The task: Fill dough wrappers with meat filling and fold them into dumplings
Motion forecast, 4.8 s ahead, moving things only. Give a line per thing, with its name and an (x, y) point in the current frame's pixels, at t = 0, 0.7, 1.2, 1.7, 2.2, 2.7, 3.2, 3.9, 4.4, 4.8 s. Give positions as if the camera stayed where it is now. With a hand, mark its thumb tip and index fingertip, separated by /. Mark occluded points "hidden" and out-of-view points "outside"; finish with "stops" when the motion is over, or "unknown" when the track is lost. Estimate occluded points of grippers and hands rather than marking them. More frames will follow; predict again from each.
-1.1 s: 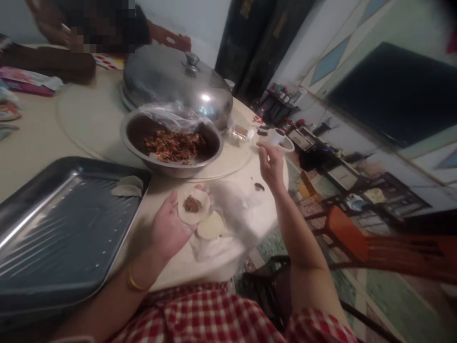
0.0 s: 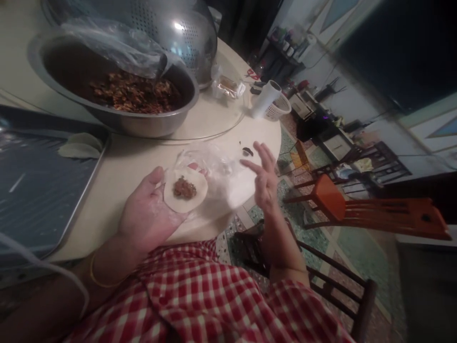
round dough wrapper with meat filling: (185, 189) (175, 186) (177, 182) (183, 181) (178, 181) (182, 184) (186, 184) (193, 187) (179, 180) (176, 177)
left hand: (165, 170)/(194, 165) (149, 163)/(185, 157) (151, 158)/(185, 156) (157, 159)/(191, 157) (148, 160)/(186, 154) (155, 164)/(191, 157) (160, 162)/(193, 159) (170, 166)/(197, 161) (158, 166)/(190, 157) (151, 163)/(187, 155)
right hand: (256, 175)/(236, 162) (199, 211)/(192, 183) (247, 157)/(238, 159) (251, 171)/(235, 160) (187, 229)/(182, 198) (171, 244)/(166, 201) (256, 151)/(247, 154) (220, 181)/(211, 161) (168, 203)/(168, 175) (160, 212)/(160, 180)

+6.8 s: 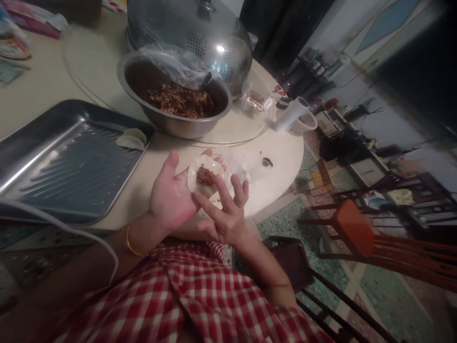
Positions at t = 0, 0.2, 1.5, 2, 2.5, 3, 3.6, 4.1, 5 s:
round dough wrapper with meat filling: (206, 177) (205, 178) (209, 198) (212, 198) (209, 195) (213, 190) (210, 192) (207, 194) (207, 193)
left hand: (178, 151)/(211, 153) (182, 153)/(213, 155) (215, 195)/(229, 182) (217, 188)/(230, 176) (207, 177)/(218, 161) (210, 187)/(209, 186) (204, 190)/(207, 194) (202, 189)/(203, 193) (201, 191)/(202, 195)
right hand: (196, 226)/(195, 194) (185, 221)/(191, 190) (211, 208)/(207, 209) (220, 197)/(223, 189) (209, 194)/(207, 186) (223, 194)/(224, 189) (219, 194)/(218, 189) (212, 201)/(214, 189) (219, 194)/(218, 186)

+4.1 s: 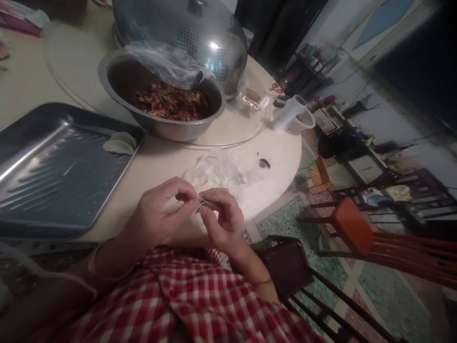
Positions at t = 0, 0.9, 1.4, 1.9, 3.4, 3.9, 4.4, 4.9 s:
left hand: (193, 198)/(195, 202) (192, 201)/(193, 205) (192, 204)/(193, 208) (189, 203)/(188, 208) (182, 202)/(188, 205) (199, 199)/(199, 188) (197, 201)/(200, 191) (199, 208)/(206, 205)
right hand: (203, 212)/(205, 200) (212, 203)/(209, 196) (204, 207)/(198, 203) (196, 215)/(197, 204) (203, 211)/(201, 197) (216, 214)/(213, 191) (220, 212)/(227, 196) (223, 208)/(220, 198)

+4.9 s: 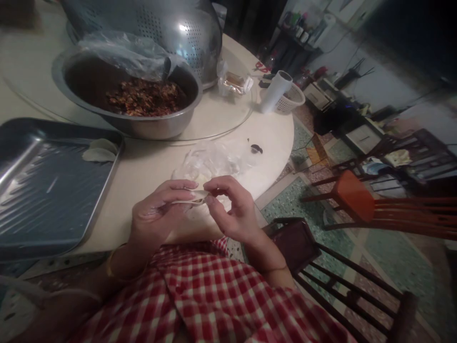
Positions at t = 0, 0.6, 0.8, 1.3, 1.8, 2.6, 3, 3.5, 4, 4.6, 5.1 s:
round dough wrapper with meat filling: (193, 198) (193, 202) (195, 201) (193, 203) (193, 203) (196, 202) (197, 203) (196, 206) (196, 206) (201, 204) (201, 203)
left hand: (187, 204)/(192, 200) (193, 205)/(190, 199) (195, 204)/(192, 198) (190, 203)/(188, 199) (189, 202)/(187, 200) (195, 207)/(194, 205) (196, 207)/(198, 201) (195, 206)/(196, 206) (198, 205)/(199, 205) (198, 202)/(198, 197) (199, 201)/(198, 198)
right hand: (210, 200)/(203, 191) (210, 201)/(199, 197) (209, 194)/(204, 190) (208, 214)/(194, 209) (209, 210)/(200, 205) (212, 202)/(210, 195) (211, 196)/(209, 197) (209, 205)/(203, 205) (206, 211)/(204, 207) (222, 210)/(217, 209) (214, 208)/(212, 203)

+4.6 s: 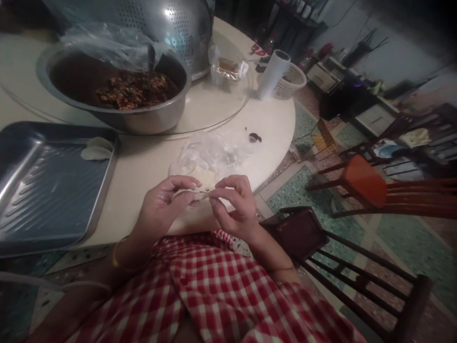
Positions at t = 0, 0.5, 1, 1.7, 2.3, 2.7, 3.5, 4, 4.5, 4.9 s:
right hand: (214, 199)/(209, 198) (207, 197)/(204, 192) (204, 195)/(203, 192) (207, 199)/(202, 195) (212, 187)/(208, 186) (207, 190)/(205, 189) (200, 195)/(197, 193) (209, 189)/(207, 186) (206, 185)/(205, 188) (204, 198)/(202, 192)

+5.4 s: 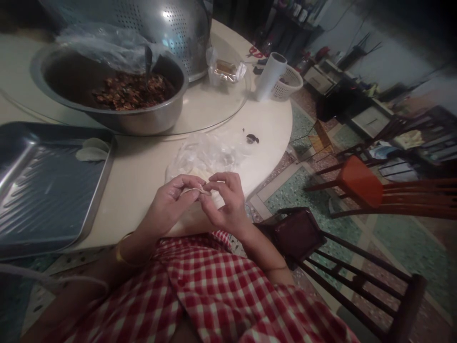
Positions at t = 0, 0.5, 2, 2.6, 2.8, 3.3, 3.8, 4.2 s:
left hand: (197, 190)/(197, 191) (199, 189)/(202, 183) (199, 189)/(197, 178) (199, 198)/(201, 182) (201, 200)/(204, 183) (203, 201)/(203, 181) (203, 195)/(201, 181) (192, 187)/(193, 190)
right hand: (202, 195)/(203, 190) (207, 192)/(205, 192) (209, 201)/(209, 189) (210, 198)/(202, 187) (207, 196)/(199, 186) (205, 199)/(203, 179) (206, 196)/(199, 185) (198, 196)/(194, 176)

